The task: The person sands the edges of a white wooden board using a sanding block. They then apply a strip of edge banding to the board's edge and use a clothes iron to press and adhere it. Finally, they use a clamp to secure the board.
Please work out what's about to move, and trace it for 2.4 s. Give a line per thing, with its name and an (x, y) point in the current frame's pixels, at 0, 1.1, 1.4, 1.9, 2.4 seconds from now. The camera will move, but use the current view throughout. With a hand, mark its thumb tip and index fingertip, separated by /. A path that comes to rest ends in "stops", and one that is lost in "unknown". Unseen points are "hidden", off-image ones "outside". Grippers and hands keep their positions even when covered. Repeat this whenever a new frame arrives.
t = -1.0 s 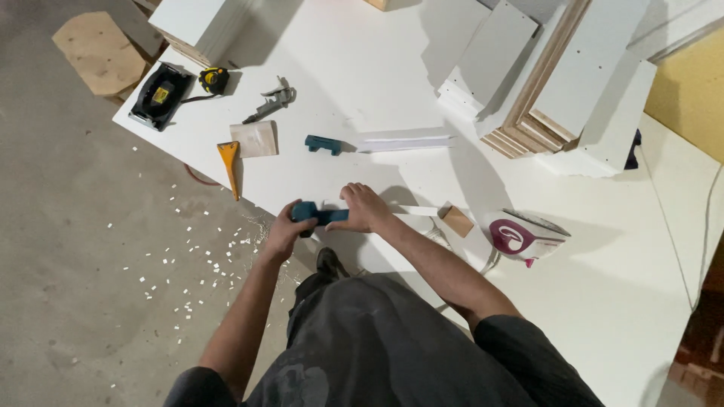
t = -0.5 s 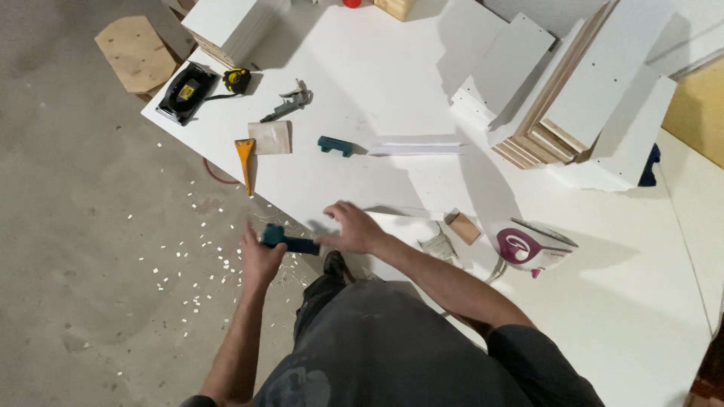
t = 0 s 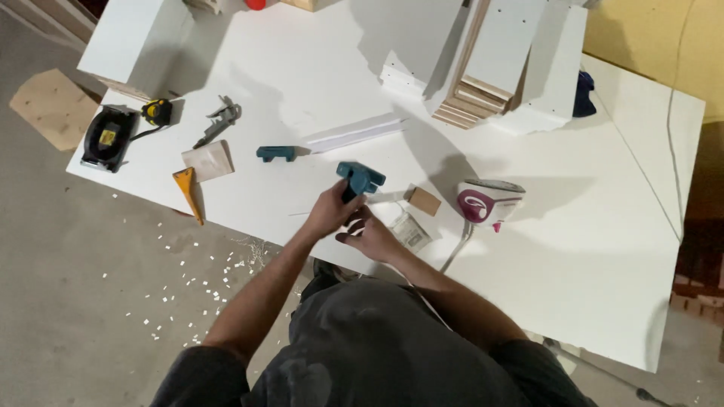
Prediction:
teal edge banding end trimmer: (359, 179) (390, 185) (391, 193) stops
small white edge-banded board: (355, 206) (358, 205) (351, 204) (340, 207) (339, 207)
left hand: (368, 197)/(355, 193) (385, 198)/(382, 185) (384, 203)/(382, 188) (379, 204)/(374, 192) (378, 206)/(377, 184)
right hand: (343, 235)/(351, 219) (384, 203)/(384, 203) (384, 206)/(384, 207) (412, 185)/(405, 195) (383, 186)/(394, 189)

